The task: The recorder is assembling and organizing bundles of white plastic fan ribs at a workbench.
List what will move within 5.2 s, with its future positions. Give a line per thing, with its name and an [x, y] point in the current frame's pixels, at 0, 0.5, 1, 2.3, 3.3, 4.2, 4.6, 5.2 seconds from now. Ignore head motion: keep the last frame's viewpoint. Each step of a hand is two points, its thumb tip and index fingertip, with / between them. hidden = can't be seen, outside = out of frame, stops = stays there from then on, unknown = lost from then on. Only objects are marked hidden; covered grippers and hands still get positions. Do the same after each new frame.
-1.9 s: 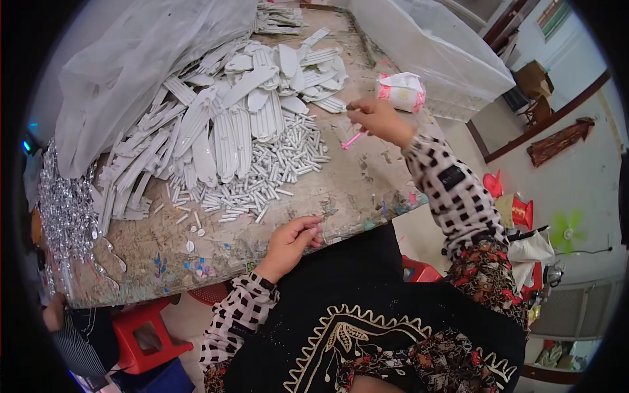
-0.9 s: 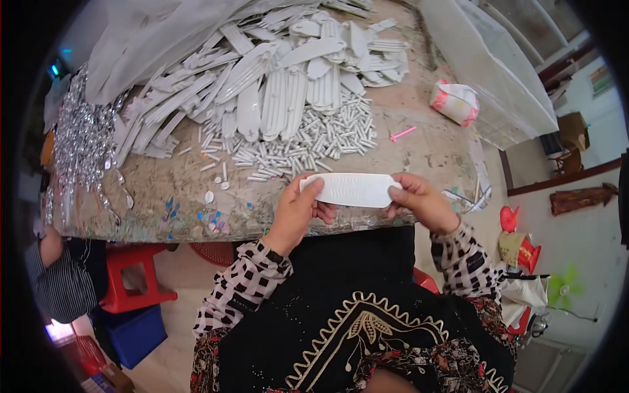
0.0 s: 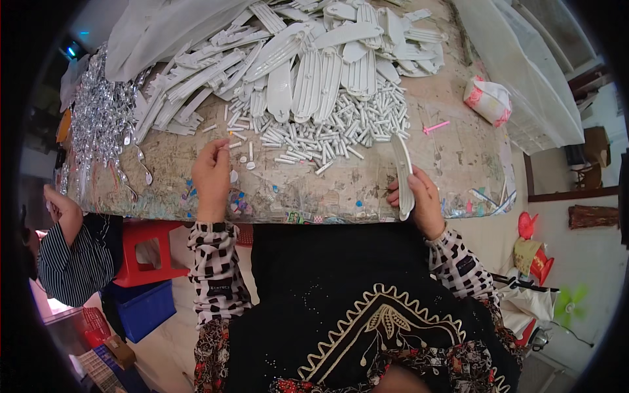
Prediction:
white curved plastic cover plate: [404, 175] [399, 177] [398, 173] [392, 181] [353, 168] [361, 183] [364, 188] [374, 188]
bunch of white ribbed plastic strips: hidden hidden hidden [211, 71] [215, 70] [209, 116] [216, 108] [216, 108]
left hand: [229, 146]/[231, 141] [234, 149]/[234, 143] [237, 115]/[233, 109] [154, 155]/[145, 154] [195, 54]/[196, 40] [170, 151]/[163, 123] [119, 155]/[116, 138] [124, 154]/[117, 136]
right hand: [406, 179]/[398, 167] [404, 178]/[396, 166] [406, 175]/[397, 162] [398, 184]/[390, 168] [362, 172]/[358, 159] [368, 186]/[364, 171] [370, 191]/[367, 175] unknown

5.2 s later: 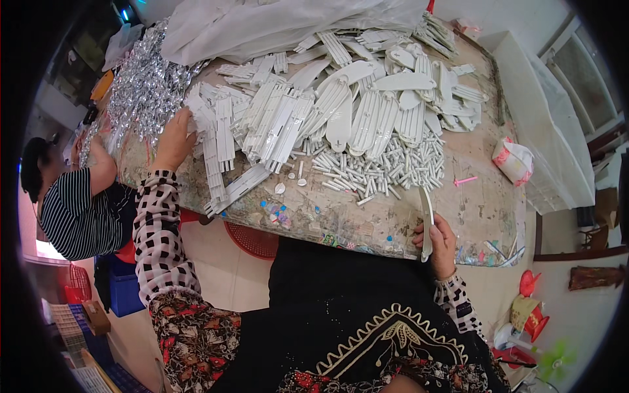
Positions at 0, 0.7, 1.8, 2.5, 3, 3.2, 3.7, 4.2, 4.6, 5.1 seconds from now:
white curved plastic cover plate: [430, 220] [444, 220] [448, 195] [444, 210] [411, 236] [394, 232] [359, 210] [366, 210] [361, 208] [357, 212]
white ribbed pronged plastic strip: hidden [324, 160] [443, 196] [439, 208] [412, 229] [392, 225] [356, 205] [363, 206] [358, 204] [354, 208]
small white plastic pin: hidden hidden hidden hidden hidden hidden [385, 188] [381, 196] [374, 193] hidden
left hand: [190, 132]/[189, 112] [338, 145]/[338, 121] [450, 191]/[446, 162] [442, 218]/[440, 177] [408, 251]/[407, 234] [390, 245]/[385, 235] [354, 222]/[347, 211] [354, 221]/[349, 214] [347, 219]/[343, 210] [345, 221]/[342, 212]

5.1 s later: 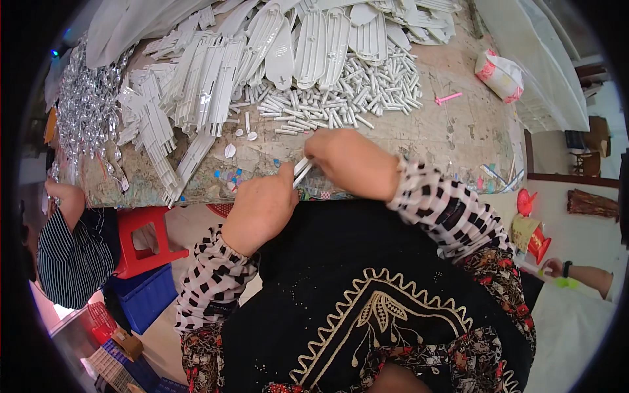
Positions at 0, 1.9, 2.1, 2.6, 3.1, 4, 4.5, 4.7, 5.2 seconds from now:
white curved plastic cover plate: [303, 173] [541, 167] [614, 178] [554, 156] [531, 142] [574, 147] [510, 159] [609, 107] hidden
white ribbed pronged plastic strip: [298, 169] [544, 169] [541, 166] [535, 159] [525, 148] [518, 167] [514, 176] hidden hidden
left hand: [288, 190]/[282, 179] [462, 157]/[459, 155] [459, 162]/[455, 160] [457, 168]/[454, 165] [442, 167]/[445, 163] [447, 162]/[448, 156] [452, 170]/[454, 162] [458, 172]/[460, 164] [415, 187]/[420, 180]
right hand: [316, 162]/[314, 153] [547, 189]/[547, 189] [590, 196]/[583, 195] [556, 183]/[546, 185] [545, 176]/[523, 182] [546, 169]/[546, 164] [532, 177]/[521, 183] [614, 133]/[596, 119] [466, 236]/[438, 197]

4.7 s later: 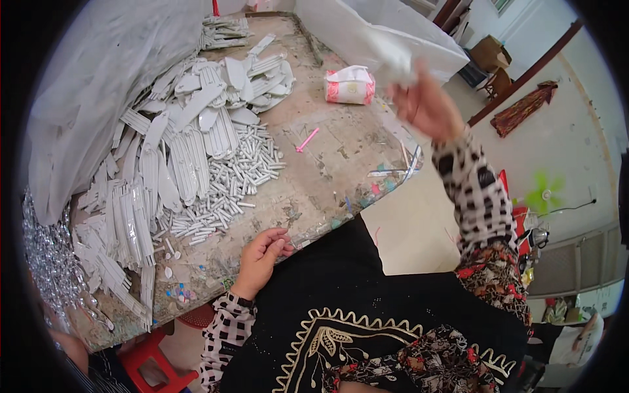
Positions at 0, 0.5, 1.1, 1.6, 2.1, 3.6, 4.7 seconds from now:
white ribbed pronged plastic strip: hidden hidden [107, 264] [99, 261] [203, 297] [174, 321] [178, 291]
white curved plastic cover plate: [185, 165] [185, 165] [185, 165] [185, 165] [185, 165] [184, 177] [234, 243]
left hand: [281, 241]/[286, 231] [253, 270]/[258, 263] [120, 292]/[111, 295] [116, 288]/[104, 291] [179, 315]/[186, 301] [147, 302]/[164, 288] [156, 268]/[165, 251]
right hand: [415, 71]/[385, 84] [276, 293]/[249, 276] [267, 309]/[257, 293] [264, 303]/[253, 287] [230, 289]/[216, 280] [168, 250]/[160, 244] [215, 287]/[192, 258]

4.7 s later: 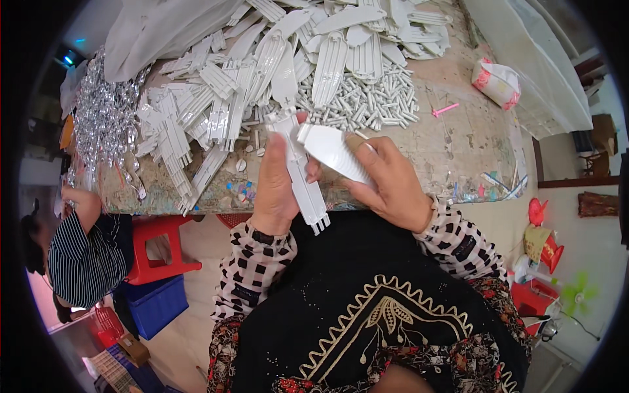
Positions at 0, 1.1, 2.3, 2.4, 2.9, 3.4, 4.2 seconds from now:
white ribbed pronged plastic strip: [299, 172] [333, 185] [347, 200] [335, 200] [279, 190] [277, 189] [275, 198]
white curved plastic cover plate: [336, 154] [338, 164] [346, 204] [336, 203] [280, 195] [277, 193] [273, 204]
small white plastic pin: hidden hidden [302, 160] [302, 160] [284, 160] [284, 165] [278, 190]
left hand: [286, 131]/[304, 117] [312, 152]/[319, 138] [352, 226]/[348, 203] [341, 226]/[337, 207] [277, 208]/[267, 202] [270, 208]/[263, 200] [269, 214]/[263, 206]
right hand: [351, 186]/[348, 139] [340, 194]/[336, 150] [366, 203]/[364, 192] [355, 201]/[352, 191] [299, 173]/[286, 163] [286, 173]/[285, 162] [281, 190]/[284, 181]

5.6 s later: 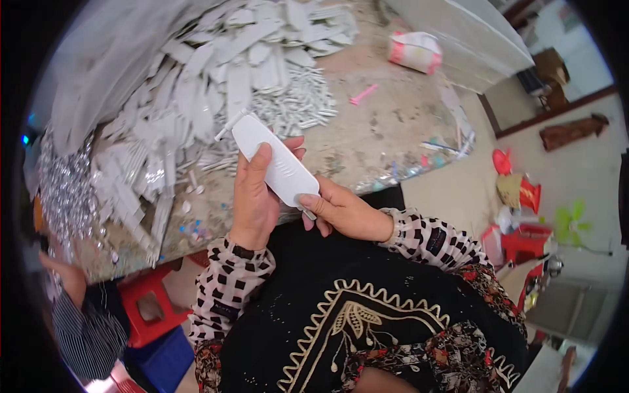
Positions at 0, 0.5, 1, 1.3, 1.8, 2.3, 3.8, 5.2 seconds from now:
white curved plastic cover plate: [275, 160] [546, 127] [441, 128] [377, 170] hidden hidden hidden hidden
white curved plastic cover plate: [239, 90] [239, 90] [239, 90] [239, 90] [239, 90] [243, 94] [214, 259] [263, 198]
white ribbed pronged plastic strip: hidden hidden hidden hidden hidden [145, 177] [138, 199] [196, 220]
left hand: [264, 144]/[275, 132] [317, 153]/[325, 150] [325, 154]/[333, 151] [321, 158]/[330, 155] [288, 172]/[293, 168] [286, 193]/[289, 189] [147, 261]/[165, 239] [166, 202]/[173, 162]
right hand: [301, 199]/[298, 201] [488, 146]/[480, 143] [454, 150]/[458, 150] [420, 174]/[410, 181] [375, 35]/[352, 46] [230, 79]/[248, 70] [156, 203]/[148, 199] [229, 198]/[218, 199]

